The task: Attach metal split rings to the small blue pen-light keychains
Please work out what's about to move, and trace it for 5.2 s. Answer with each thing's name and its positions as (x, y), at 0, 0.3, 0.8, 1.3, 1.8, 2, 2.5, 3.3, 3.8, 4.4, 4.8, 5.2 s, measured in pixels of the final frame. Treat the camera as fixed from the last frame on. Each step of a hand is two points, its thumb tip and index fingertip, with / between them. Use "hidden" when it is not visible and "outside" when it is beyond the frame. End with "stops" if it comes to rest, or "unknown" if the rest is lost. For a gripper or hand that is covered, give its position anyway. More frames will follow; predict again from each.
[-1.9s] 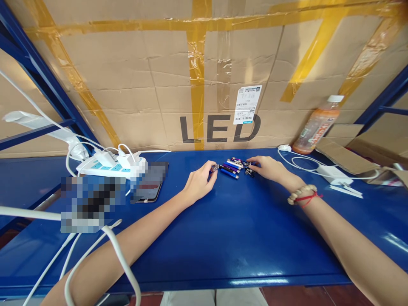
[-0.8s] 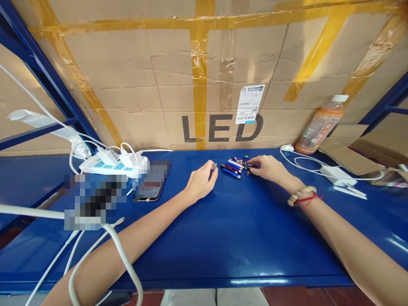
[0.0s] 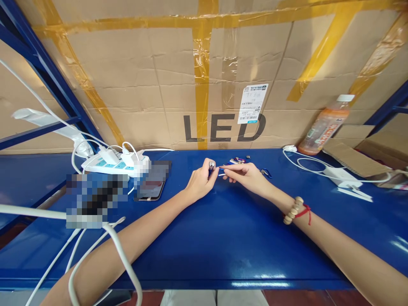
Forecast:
metal split ring with clasp: (221, 169) (218, 177) (220, 178) (224, 167) (223, 164) (223, 164) (216, 172) hidden hidden hidden hidden hidden
left hand: (218, 168)/(214, 169) (216, 168)/(215, 169) (217, 171)/(217, 172) (220, 170)/(220, 172) (220, 171)/(219, 177) (218, 168)/(219, 173) (208, 170)/(211, 168) (209, 172)/(206, 166) (199, 178)/(214, 171) (206, 172)/(209, 183) (203, 175)/(209, 183) (202, 176)/(209, 184)
right hand: (225, 171)/(217, 168) (220, 181)/(215, 175) (221, 180)/(219, 181) (232, 166)/(225, 163) (226, 169)/(218, 164) (226, 169)/(218, 162) (227, 176)/(219, 172) (227, 177)/(221, 177) stops

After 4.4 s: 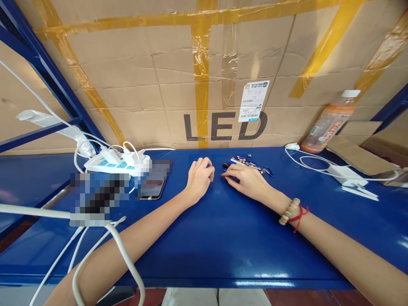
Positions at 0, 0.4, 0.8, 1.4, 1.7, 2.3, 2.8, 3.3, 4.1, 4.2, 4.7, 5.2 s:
left hand: (206, 171)/(210, 182) (204, 174)/(210, 182) (203, 175)/(210, 183) (205, 171)/(213, 174) (206, 172)/(212, 173) (203, 174)/(214, 178) (208, 174)/(212, 185) (206, 174)/(210, 184) (203, 172)/(212, 178) (204, 171)/(213, 175) (204, 174)/(214, 180) (206, 175)/(209, 184)

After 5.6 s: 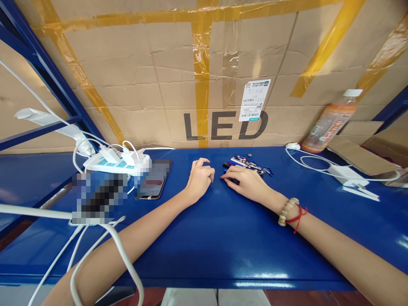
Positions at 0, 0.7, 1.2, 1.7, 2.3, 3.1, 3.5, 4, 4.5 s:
blue pen-light keychain: hidden (196, 165) (188, 164) (181, 163) (179, 167) stops
blue pen-light keychain: hidden hidden (229, 171) (232, 172) (220, 172) (217, 177) (218, 177) (217, 177) (221, 177)
left hand: (204, 175)/(210, 183) (202, 175)/(209, 182) (205, 171)/(205, 168) (203, 172)/(199, 165) (223, 173)/(221, 173) (221, 176)/(218, 180) (221, 177)/(219, 179) (221, 176)/(218, 179) (226, 178)/(227, 176)
right hand: (227, 179)/(221, 179) (227, 179)/(220, 179) (234, 170)/(236, 163) (237, 174)/(236, 172) (224, 177)/(225, 181) (241, 163)/(235, 161) (244, 163)/(238, 162) (245, 162)/(240, 162) (247, 160)/(241, 160)

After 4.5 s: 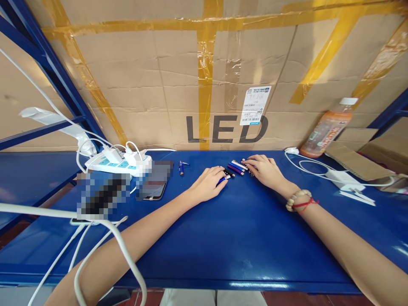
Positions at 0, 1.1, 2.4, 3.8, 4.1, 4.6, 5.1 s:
left hand: (227, 181)/(228, 178) (226, 178)/(225, 176) (223, 173)/(223, 172) (224, 174)/(223, 175) stops
right hand: (248, 163)/(242, 163) (245, 169)/(243, 170) (233, 173)/(230, 165) (234, 166)/(232, 166) (228, 174)/(227, 175) (246, 164)/(243, 160) (246, 168)/(245, 169)

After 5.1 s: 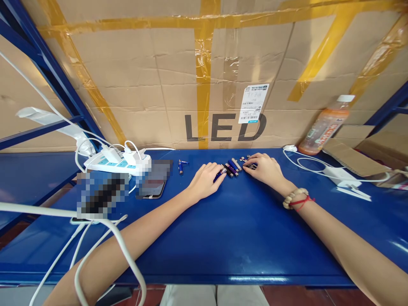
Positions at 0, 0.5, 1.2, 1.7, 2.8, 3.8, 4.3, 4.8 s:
metal split ring with clasp: hidden hidden hidden hidden (247, 164) (228, 168) stops
right hand: (245, 166)/(243, 167) (244, 161)/(242, 161) (227, 170)/(226, 171) (257, 164)/(254, 162) (248, 167)/(247, 164) (229, 172)/(228, 167) (228, 172)/(228, 165) (227, 168)/(226, 166)

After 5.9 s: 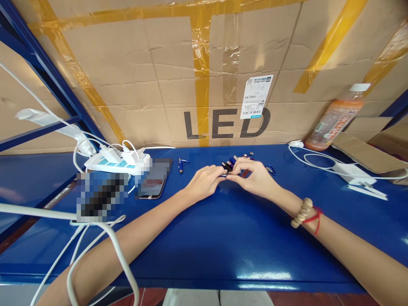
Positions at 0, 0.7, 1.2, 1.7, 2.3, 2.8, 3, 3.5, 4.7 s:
left hand: (225, 176)/(224, 177) (223, 171)/(229, 169) (224, 174)/(229, 173) (224, 176)/(222, 178) (223, 174)/(229, 176) (225, 180)/(224, 181) (224, 179)/(221, 181) (225, 176)/(223, 178) (224, 172)/(229, 171)
right hand: (226, 175)/(234, 181) (229, 172)/(228, 167) (230, 173)/(231, 175) (226, 173)/(229, 176) (231, 173)/(230, 175) (226, 179)/(232, 181) (225, 178)/(231, 181) (225, 174)/(230, 180) (230, 171)/(229, 172)

